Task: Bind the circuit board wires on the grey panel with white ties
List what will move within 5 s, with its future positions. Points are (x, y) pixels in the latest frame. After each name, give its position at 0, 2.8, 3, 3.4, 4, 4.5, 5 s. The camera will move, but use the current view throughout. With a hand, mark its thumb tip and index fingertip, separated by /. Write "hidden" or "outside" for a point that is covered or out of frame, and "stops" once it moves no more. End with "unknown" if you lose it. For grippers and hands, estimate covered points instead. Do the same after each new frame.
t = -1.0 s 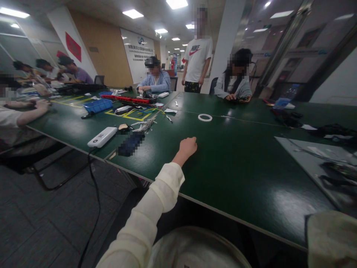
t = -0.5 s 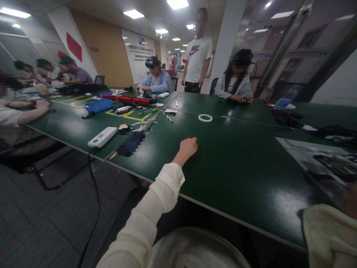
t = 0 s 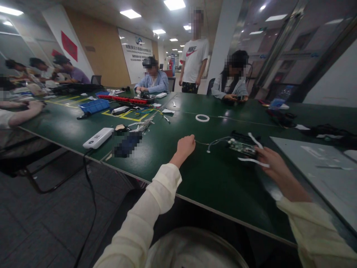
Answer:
circuit board in black frame with wires: hidden (206, 152) (206, 152) (207, 152) (207, 152) (205, 152) (191, 153)
grey metal panel: (326, 175) (326, 175) (326, 165) (328, 173) (318, 184) (315, 188) (298, 187)
white tie strip: hidden hidden hidden (282, 150) (250, 152) (240, 153) (227, 155)
left hand: (194, 141)/(193, 142) (213, 154)/(212, 148) (213, 155)/(212, 148) (213, 157)/(212, 148) (211, 160)/(210, 148) (208, 160)/(206, 149) (195, 162)/(192, 152)

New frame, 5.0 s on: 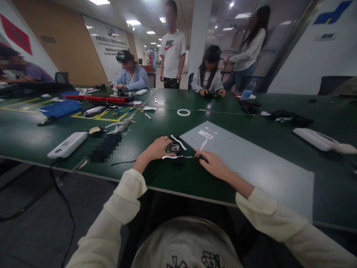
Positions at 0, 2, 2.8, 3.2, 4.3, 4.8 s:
circuit board in black frame with wires: (172, 147) (191, 151) stops
grey metal panel: (251, 164) (227, 173) (227, 173) (227, 173) (209, 147) (206, 145)
white tie strip: (203, 145) (351, 190) hidden hidden (268, 133) (278, 139)
left hand: (175, 156)/(173, 146) (172, 129)/(172, 129) (174, 128)/(171, 130) (176, 127)/(171, 129) (166, 134)/(159, 126) unknown
right hand: (201, 160)/(195, 158) (306, 183)/(302, 177) (310, 176)/(306, 175) (312, 172)/(308, 171) (246, 140)/(246, 136) (253, 141)/(254, 138)

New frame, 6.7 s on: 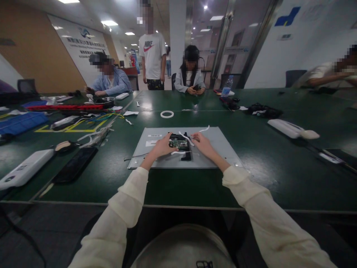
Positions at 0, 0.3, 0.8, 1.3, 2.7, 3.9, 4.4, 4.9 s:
white tie strip: (179, 153) (179, 153) (179, 153) (179, 153) (179, 153) (188, 154) (191, 154) (191, 152)
left hand: (177, 149)/(172, 132) (178, 150)/(173, 133) (179, 152)/(173, 133) (169, 151)/(170, 135) (174, 149)/(175, 139) (184, 155)/(189, 148) (186, 154)/(187, 154) (188, 153)/(189, 153)
right hand: (192, 140)/(192, 137) (190, 142)/(191, 136) (186, 152)/(189, 136) (186, 153)/(189, 132) (191, 151)/(192, 131) (193, 145)/(192, 132) stops

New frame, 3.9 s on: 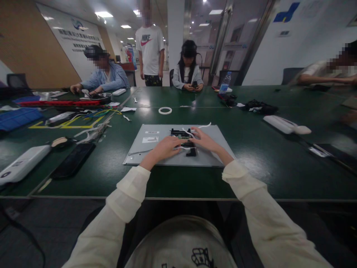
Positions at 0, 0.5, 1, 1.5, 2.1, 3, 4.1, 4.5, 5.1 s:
white tie strip: (205, 126) (204, 126) (203, 127) (203, 127) (203, 121) (187, 124) (190, 127) stops
white tie strip: (185, 147) (188, 147) (188, 145) (182, 135) (180, 132) (175, 132) (179, 136) (178, 137) (156, 134)
left hand: (182, 149)/(186, 143) (184, 149)/(184, 149) (186, 148)/(187, 148) (175, 135)/(178, 135) (172, 131)/(173, 132) (171, 132)/(173, 127) (177, 135)/(180, 133) (177, 135)/(178, 133) (155, 124)/(157, 123)
right hand: (190, 140)/(190, 127) (190, 140)/(189, 128) (190, 140)/(188, 130) (190, 140)/(188, 131) (195, 129)/(190, 129) (183, 140)/(182, 141) (183, 137)/(182, 135) (181, 140)/(178, 137) (183, 137)/(180, 136)

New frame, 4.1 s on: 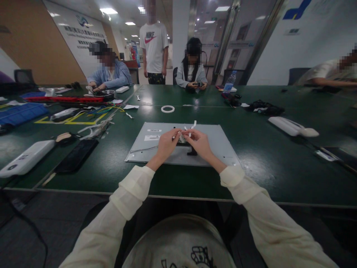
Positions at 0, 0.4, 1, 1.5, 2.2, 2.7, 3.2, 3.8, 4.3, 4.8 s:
white tie strip: (193, 126) (189, 128) (191, 126) (198, 122) (194, 122) (183, 133) (186, 135) (192, 146) (193, 147) (196, 148)
white tie strip: (182, 135) (182, 136) (159, 132) (110, 120) hidden hidden hidden hidden hidden hidden
left hand: (180, 134)/(182, 132) (180, 134)/(181, 131) (158, 122)/(160, 121) (112, 109)/(110, 117) (152, 118)/(152, 113) (180, 127)/(181, 129) (183, 134)/(183, 137) (188, 146)/(189, 143) (189, 148)/(189, 145) (184, 148)/(185, 145)
right hand: (185, 136)/(184, 134) (184, 139)/(180, 136) (185, 136)/(182, 135) (191, 132)/(188, 131) (192, 133)/(193, 122) (188, 137)/(187, 139) (190, 136)/(192, 141) (197, 144)/(200, 149) (198, 146)/(201, 149) (208, 145)/(208, 144)

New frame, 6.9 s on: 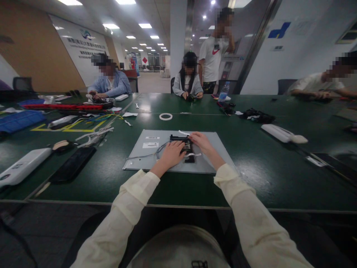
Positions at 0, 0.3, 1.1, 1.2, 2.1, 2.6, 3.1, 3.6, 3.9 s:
white tie strip: (185, 133) (186, 133) (189, 138) (189, 138) (189, 140) (189, 135) (188, 127) stops
left hand: (186, 152)/(186, 145) (185, 150)/(186, 144) (181, 140)/(185, 135) (181, 141)/(185, 136) (182, 141)/(185, 139) (182, 140)/(185, 137) (167, 120)/(167, 115) (167, 119)/(167, 118) (165, 120)/(166, 120)
right hand: (190, 135)/(190, 136) (192, 134)/(193, 136) (191, 138)/(189, 140) (191, 139)/(190, 140) (195, 142)/(196, 140) (199, 143)/(199, 141) (197, 141)/(195, 139) stops

